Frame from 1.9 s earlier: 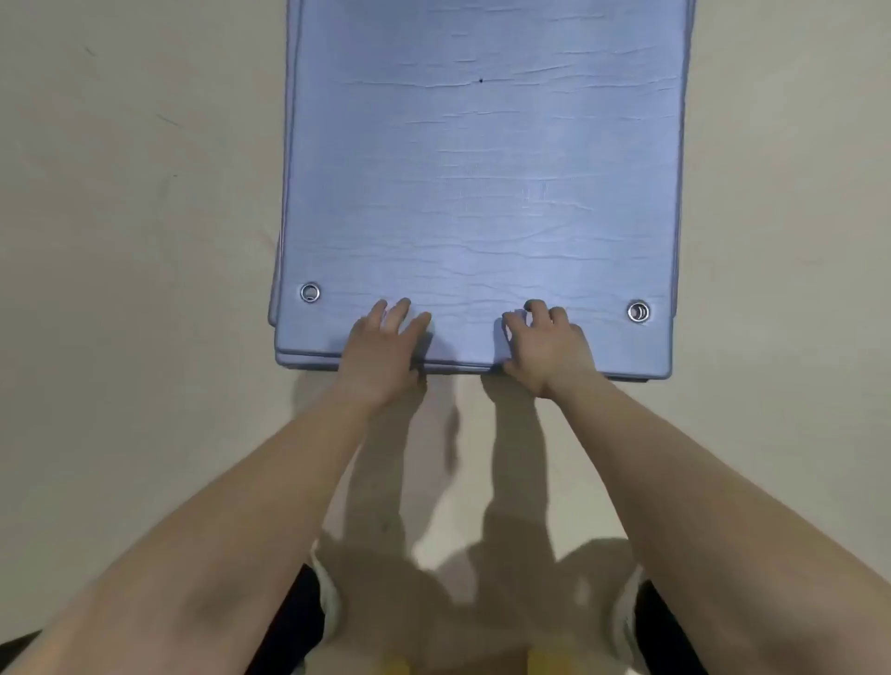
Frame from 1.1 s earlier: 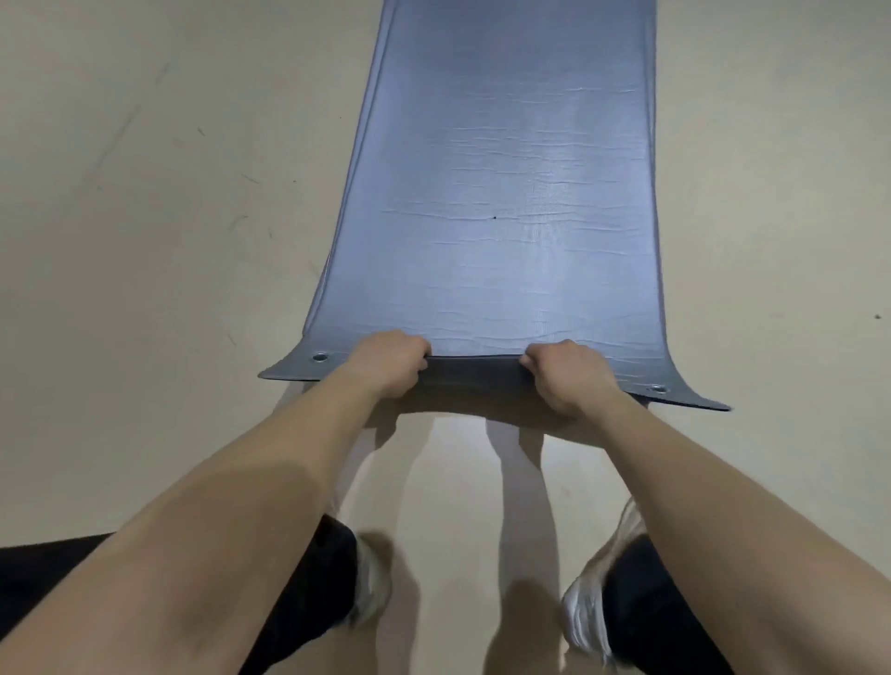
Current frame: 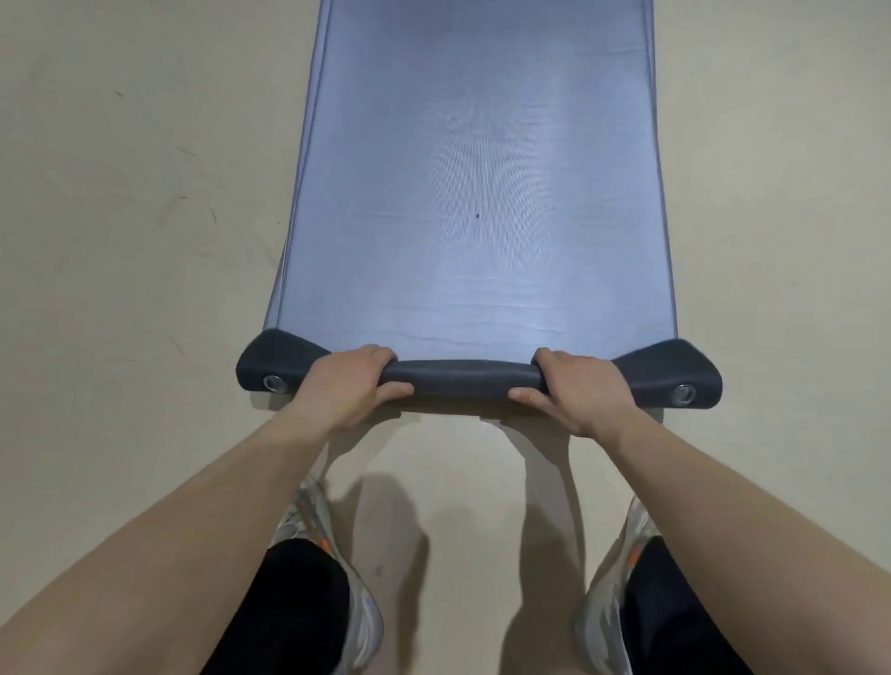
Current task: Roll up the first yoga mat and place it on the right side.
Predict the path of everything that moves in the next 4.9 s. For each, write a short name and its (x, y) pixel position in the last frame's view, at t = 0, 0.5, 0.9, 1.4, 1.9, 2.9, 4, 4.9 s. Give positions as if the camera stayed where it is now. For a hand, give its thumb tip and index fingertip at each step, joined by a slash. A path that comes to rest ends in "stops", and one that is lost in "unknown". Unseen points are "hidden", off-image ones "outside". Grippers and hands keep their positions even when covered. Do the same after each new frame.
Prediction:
blue yoga mat with dark underside: (480, 202) (480, 215) (481, 219) (482, 221) (480, 214) (479, 219) (481, 173) (476, 193)
left hand: (412, 380)/(391, 368) (421, 335)/(400, 318) (415, 398)/(410, 331) (410, 419)/(425, 373) (418, 310)/(402, 297) (418, 394)/(413, 324) (428, 324)/(416, 249) (426, 301)/(407, 263)
right hand: (509, 385)/(546, 375) (511, 346)/(545, 350) (520, 407)/(539, 337) (536, 422)/(527, 353) (506, 370)/(532, 310) (545, 399)/(526, 339) (527, 329)/(527, 252) (500, 359)/(513, 259)

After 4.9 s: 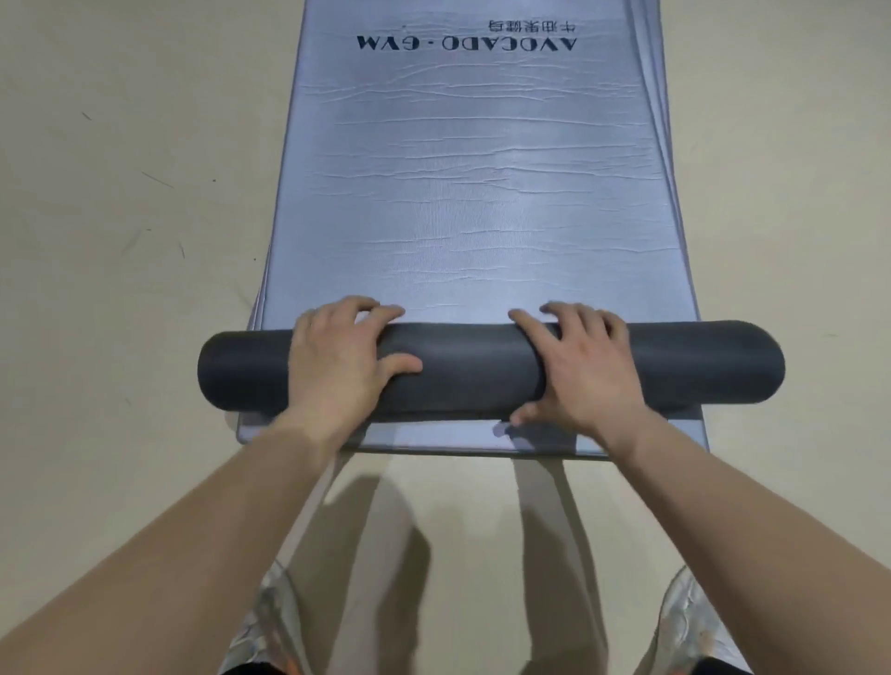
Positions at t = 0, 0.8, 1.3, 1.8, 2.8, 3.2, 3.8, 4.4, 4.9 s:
blue yoga mat with dark underside: (480, 237) (478, 262) (478, 254) (484, 293) (482, 273) (488, 363) (486, 346) (483, 327) (485, 390)
left hand: (420, 361)/(399, 315) (416, 451)/(418, 353) (425, 420)/(415, 318) (431, 457)/(424, 369) (432, 400)/(433, 302) (418, 513)/(438, 408) (436, 444)/(412, 317) (432, 423)/(429, 311) (437, 477)/(435, 353)
right hand: (508, 431)/(522, 311) (528, 441)/(511, 335) (527, 436)/(515, 328) (518, 448)/(504, 366) (536, 409)/(534, 307) (543, 509)/(517, 392) (546, 476)/(528, 357) (536, 433)/(517, 321) (556, 478)/(513, 372)

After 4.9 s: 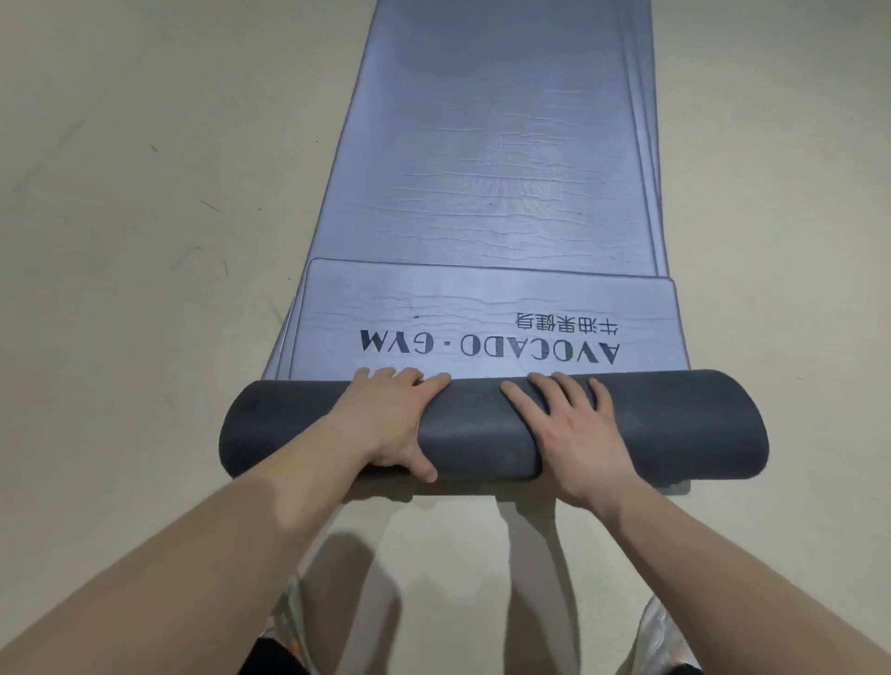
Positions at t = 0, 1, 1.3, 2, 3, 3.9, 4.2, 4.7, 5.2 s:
blue yoga mat with dark underside: (487, 404) (483, 319) (495, 334) (649, 350) outside outside outside outside outside
left hand: (442, 475)/(446, 369) (429, 380)/(441, 265) (468, 404)/(452, 300) (648, 396)/(591, 344) outside (878, 229)/(883, 220) outside/(890, 222) outside outside
right hand: (547, 487)/(513, 390) (513, 379)/(500, 278) (547, 369)/(506, 278) (643, 355)/(693, 351) outside outside (880, 288)/outside outside outside

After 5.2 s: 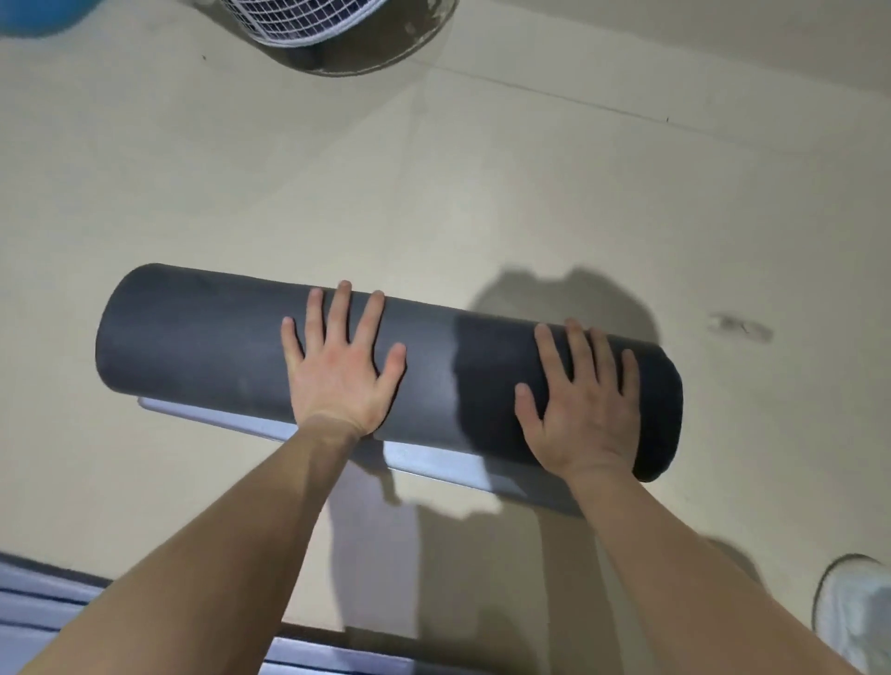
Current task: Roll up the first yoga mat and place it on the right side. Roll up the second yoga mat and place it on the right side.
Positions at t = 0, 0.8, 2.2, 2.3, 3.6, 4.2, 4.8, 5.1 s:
blue yoga mat with dark underside: (397, 373) (405, 357) (368, 273) stops
blue yoga mat with dark underside: (21, 651) (21, 651) (21, 651) (21, 651) outside outside outside outside
left hand: (392, 342)/(370, 295) (372, 407)/(309, 329) outside/(338, 671) outside outside outside outside outside
right hand: (532, 386)/(552, 338) (461, 443)/(470, 333) (425, 611)/(390, 544) outside/(370, 656) outside outside outside outside

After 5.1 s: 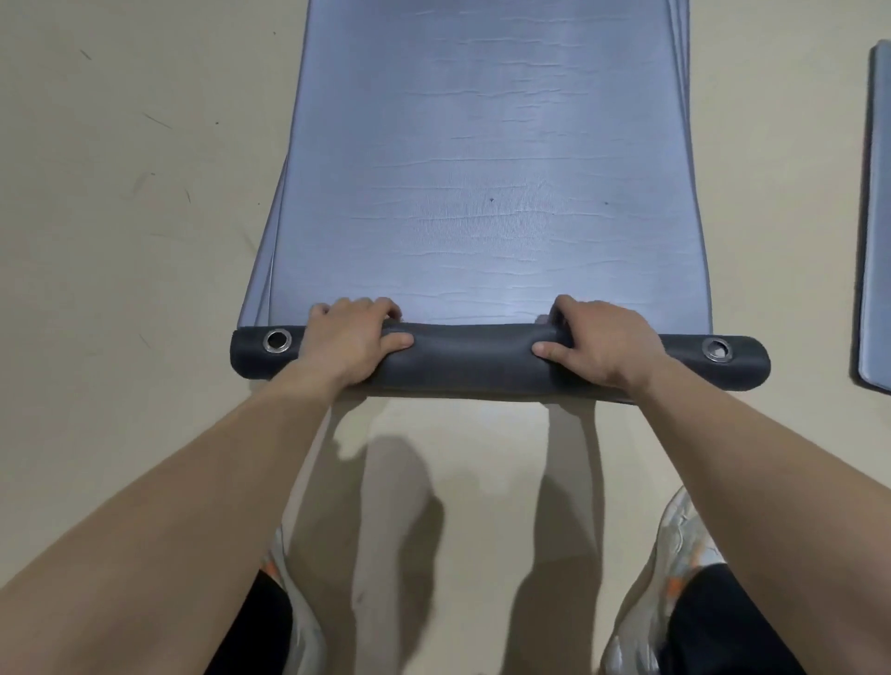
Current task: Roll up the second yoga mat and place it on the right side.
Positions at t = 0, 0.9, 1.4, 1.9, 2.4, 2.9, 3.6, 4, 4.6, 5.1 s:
blue yoga mat with dark underside: (494, 202) (488, 193) (494, 179) (492, 172) (494, 157) (488, 167) (490, 160) (492, 183) (489, 164) (485, 188)
left hand: (411, 331)/(392, 316) (417, 368)/(400, 301) (443, 381)/(439, 323) (461, 331)/(428, 268) (433, 333)/(431, 250) (451, 352)/(427, 291) (439, 324)/(418, 259) (435, 346)/(419, 280) (440, 334)/(440, 254) (450, 348)/(441, 274)
right hand: (537, 343)/(563, 326) (515, 390)/(545, 308) (559, 390)/(546, 342) (514, 292)/(532, 263) (533, 323)/(514, 239) (544, 375)/(534, 288) (532, 326)/(526, 264) (535, 391)/(540, 290) (558, 327)/(530, 258) (541, 396)/(547, 285)

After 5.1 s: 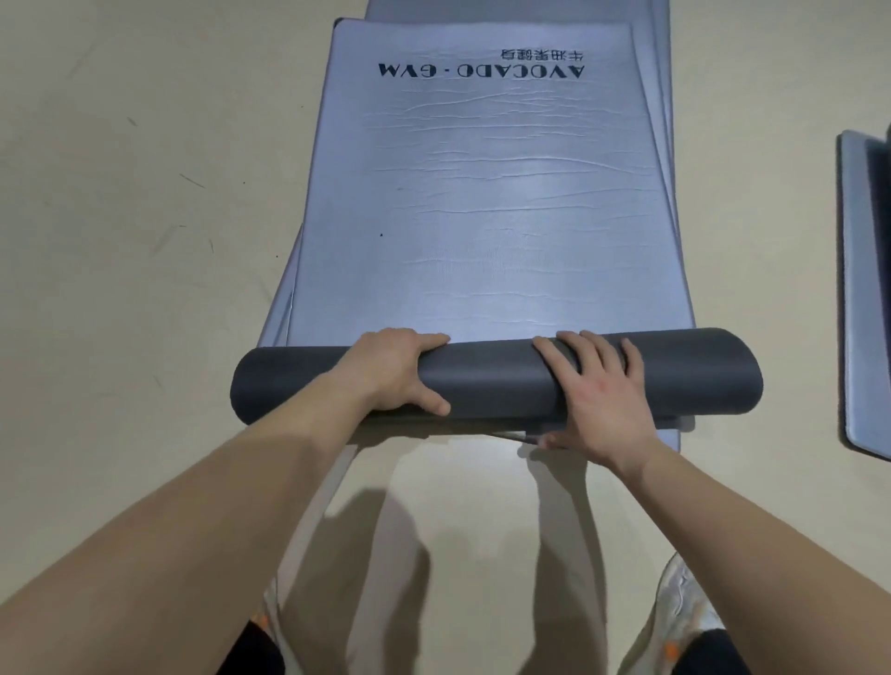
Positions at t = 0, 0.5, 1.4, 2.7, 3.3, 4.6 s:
blue yoga mat with dark underside: (487, 250) (487, 221) (493, 262) (516, 277) (514, 325) (510, 301)
left hand: (451, 403)/(444, 331) (434, 372)/(422, 265) (431, 404)/(420, 306) (460, 377)/(448, 271) (443, 443)/(456, 353) (474, 372)/(472, 269)
right hand: (538, 452)/(544, 345) (523, 376)/(529, 273) (524, 413)/(516, 306) (554, 431)/(577, 309) (564, 460)/(570, 347) (562, 373)/(548, 275)

